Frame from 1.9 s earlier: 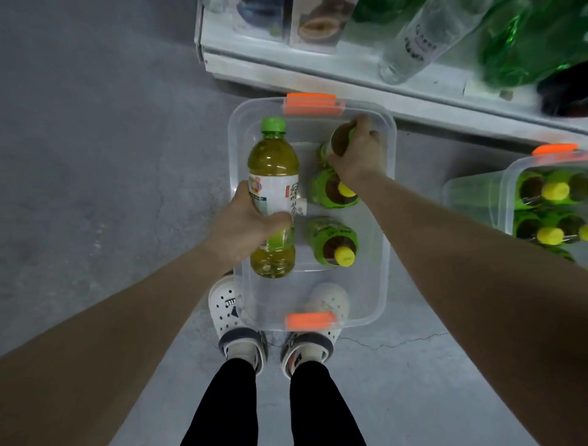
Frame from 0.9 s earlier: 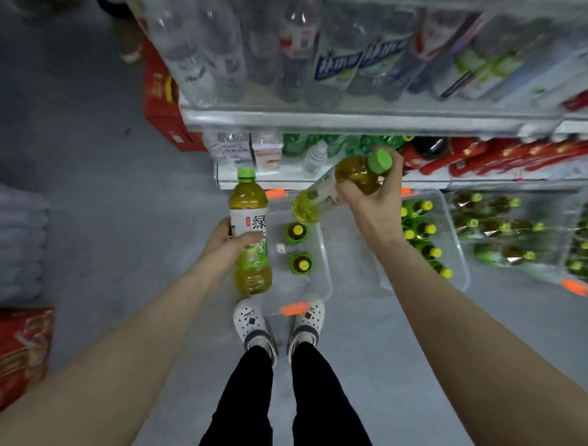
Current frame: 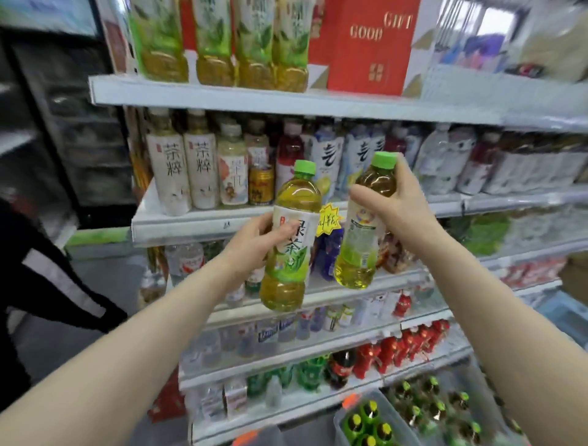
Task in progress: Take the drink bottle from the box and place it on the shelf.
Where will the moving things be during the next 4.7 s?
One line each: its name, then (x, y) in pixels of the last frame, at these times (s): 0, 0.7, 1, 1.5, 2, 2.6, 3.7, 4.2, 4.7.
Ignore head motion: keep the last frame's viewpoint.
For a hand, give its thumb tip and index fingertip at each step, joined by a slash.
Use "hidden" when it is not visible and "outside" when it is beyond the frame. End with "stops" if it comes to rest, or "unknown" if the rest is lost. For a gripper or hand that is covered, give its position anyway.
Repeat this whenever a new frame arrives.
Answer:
green tea bottle with green cap: (291, 239) (318, 25) (311, 27) (300, 29) (308, 34) (345, 41) (335, 40) (330, 51) hidden
green tea bottle with green cap: (367, 223) (365, 34) (336, 45) (331, 43) (323, 46) (315, 13) (315, 13) hidden hidden
left hand: (300, 224)/(300, 223) outside/(317, 16) outside/(301, 11) (313, 1)/(298, 17) (319, 8)/(303, 19) (336, 15)/(326, 10) (306, 69)/(302, 6) (294, 148)/(292, 112) (277, 321)/(274, 300)
right hand: (350, 190)/(368, 175) outside outside (329, 67)/(330, 43) (321, 39)/(340, 21) (340, 1)/outside (337, 14)/outside (345, 137)/(348, 105) (321, 323)/(323, 303)

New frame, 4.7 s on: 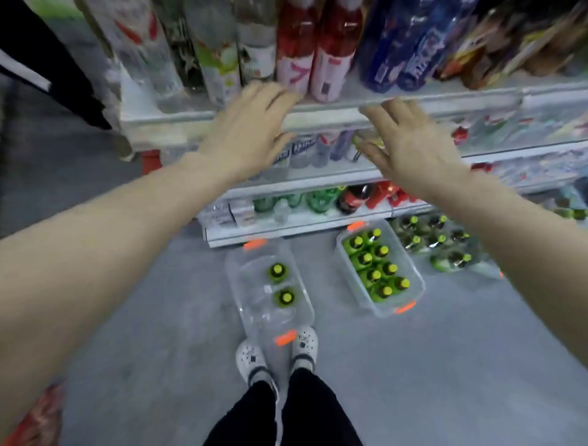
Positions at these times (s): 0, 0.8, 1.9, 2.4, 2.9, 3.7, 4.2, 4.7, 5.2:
green plum tea bottle with yellow cap: (285, 297) (285, 297) (253, 294) (253, 297) (254, 287) (340, 121) hidden hidden hidden
green plum tea bottle with yellow cap: (277, 271) (277, 271) (273, 270) (272, 273) (290, 278) (474, 148) hidden hidden hidden
left hand: (291, 130)/(288, 94) (263, 308)/(261, 302) (261, 292)/(250, 287) (260, 295)/(250, 290) (262, 279)/(246, 279) (379, 133)/(326, 73) unknown
right hand: (363, 142)/(371, 110) (290, 306)/(285, 285) (272, 281)/(271, 258) (271, 286)/(272, 266) (284, 278)/(297, 270) (469, 135)/(546, 85) unknown

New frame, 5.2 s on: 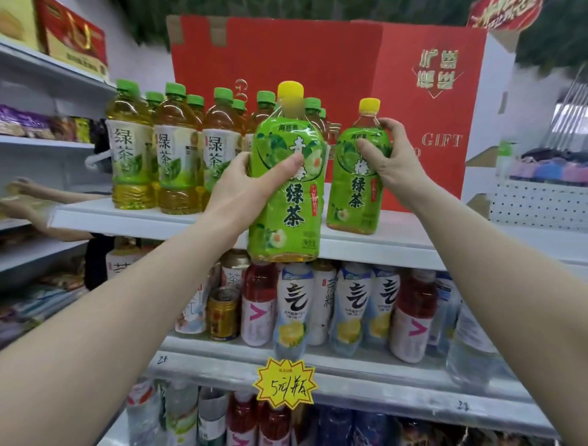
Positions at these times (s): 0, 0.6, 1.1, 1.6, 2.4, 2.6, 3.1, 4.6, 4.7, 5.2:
green plum tea bottle with yellow cap: (288, 177) (299, 185) (349, 156) (363, 173) (359, 172) (360, 172) (363, 173) hidden hidden hidden
green plum tea bottle with yellow cap: (359, 171) (356, 171) (356, 152) (356, 127) (356, 127) (356, 127) (356, 127) hidden hidden hidden
left hand: (309, 152)/(272, 151) (319, 157)/(279, 151) (373, 135)/(338, 148) (302, 180)/(310, 132) (310, 197)/(311, 136) (310, 198)/(310, 138) (330, 225)/(327, 177) outside outside outside
right hand: (354, 144)/(374, 122) (347, 178)/(374, 126) (341, 99)/(346, 106) (358, 126)/(375, 124) (334, 178)/(371, 116) (335, 177)/(371, 120) (382, 224)/(394, 173) outside outside outside

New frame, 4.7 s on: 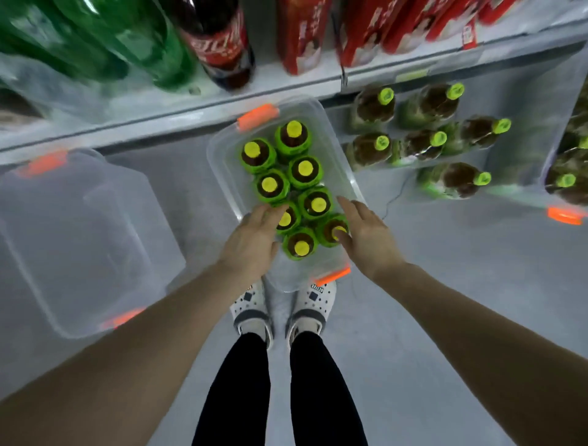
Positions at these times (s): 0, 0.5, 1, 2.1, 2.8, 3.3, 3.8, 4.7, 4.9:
green plum tea bottle with yellow cap: (315, 204) (314, 199) (321, 192) (213, 225) (193, 234) hidden hidden hidden hidden
green plum tea bottle with yellow cap: (285, 217) (285, 217) hidden (267, 221) (279, 211) hidden hidden hidden hidden
left hand: (276, 244)/(283, 204) (284, 231)/(293, 214) (322, 235)/(298, 181) (227, 225)/(205, 220) (204, 235)/(182, 217) unknown
right hand: (338, 234)/(341, 201) (313, 208)/(320, 188) (328, 171)/(343, 157) (274, 240)/(266, 201) (286, 218)/(300, 192) unknown

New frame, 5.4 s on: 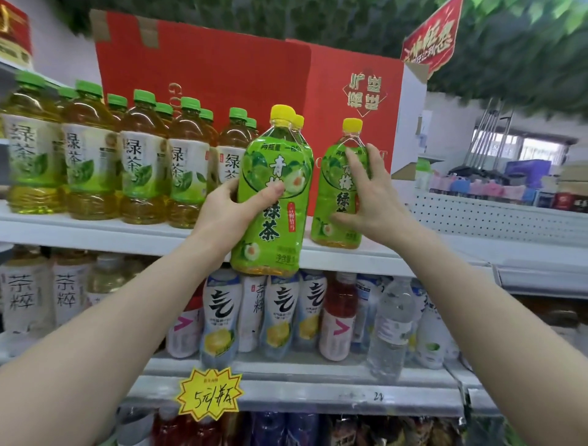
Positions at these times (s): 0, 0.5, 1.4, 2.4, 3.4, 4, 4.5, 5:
green plum tea bottle with yellow cap: (273, 196) (279, 197) (337, 184) (335, 185) (376, 254) stops
green plum tea bottle with yellow cap: (343, 188) (332, 185) (324, 156) (324, 156) hidden hidden hidden hidden
left hand: (285, 186)/(269, 182) (292, 191)/(274, 186) (297, 196)/(300, 135) (308, 223)/(300, 142) (365, 341)/(346, 300) outside outside outside
right hand: (329, 217)/(349, 148) (324, 211)/(341, 156) (343, 125)/(347, 130) (317, 184)/(337, 148) (431, 336)/(418, 297) outside outside outside

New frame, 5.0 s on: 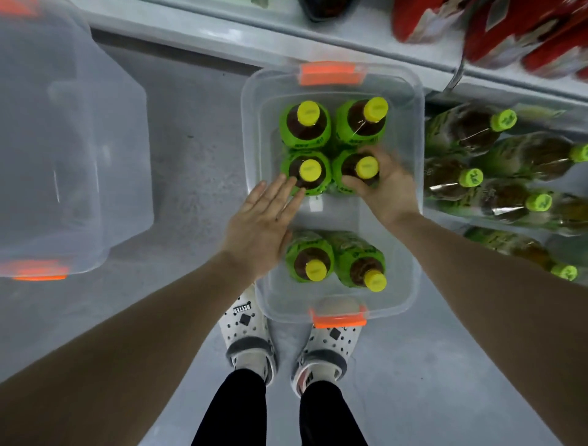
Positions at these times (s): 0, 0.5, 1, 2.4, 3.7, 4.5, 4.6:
green plum tea bottle with yellow cap: (357, 171) (357, 201) (234, 205) hidden hidden hidden hidden
left hand: (291, 229)/(296, 191) (333, 255)/(315, 165) (263, 224)/(226, 197) unknown
right hand: (345, 181)/(361, 152) (375, 179)/(387, 175) (315, 180)/(330, 151) unknown

